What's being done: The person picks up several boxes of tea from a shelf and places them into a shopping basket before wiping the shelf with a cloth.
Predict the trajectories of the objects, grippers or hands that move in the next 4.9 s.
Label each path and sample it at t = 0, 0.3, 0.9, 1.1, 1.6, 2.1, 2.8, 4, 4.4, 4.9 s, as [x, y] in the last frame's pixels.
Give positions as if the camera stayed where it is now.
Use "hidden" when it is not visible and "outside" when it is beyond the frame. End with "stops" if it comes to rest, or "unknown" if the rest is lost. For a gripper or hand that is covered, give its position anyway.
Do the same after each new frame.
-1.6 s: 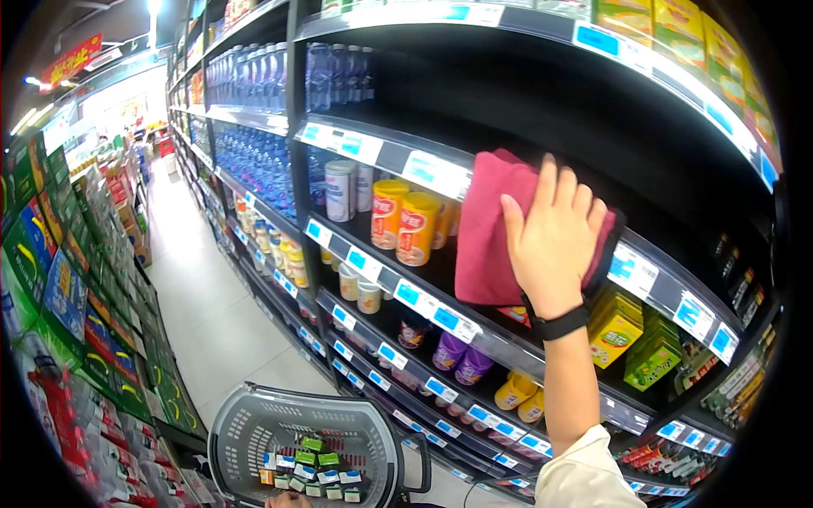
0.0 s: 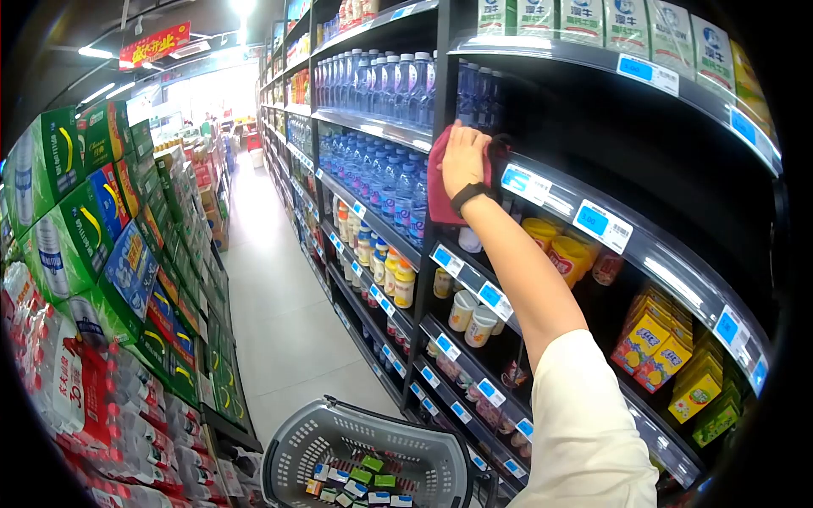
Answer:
dark pink cleaning cloth: hidden [461, 176] [551, 221] [609, 253] [737, 356] hidden [737, 352] [472, 182] [450, 181] [454, 181]

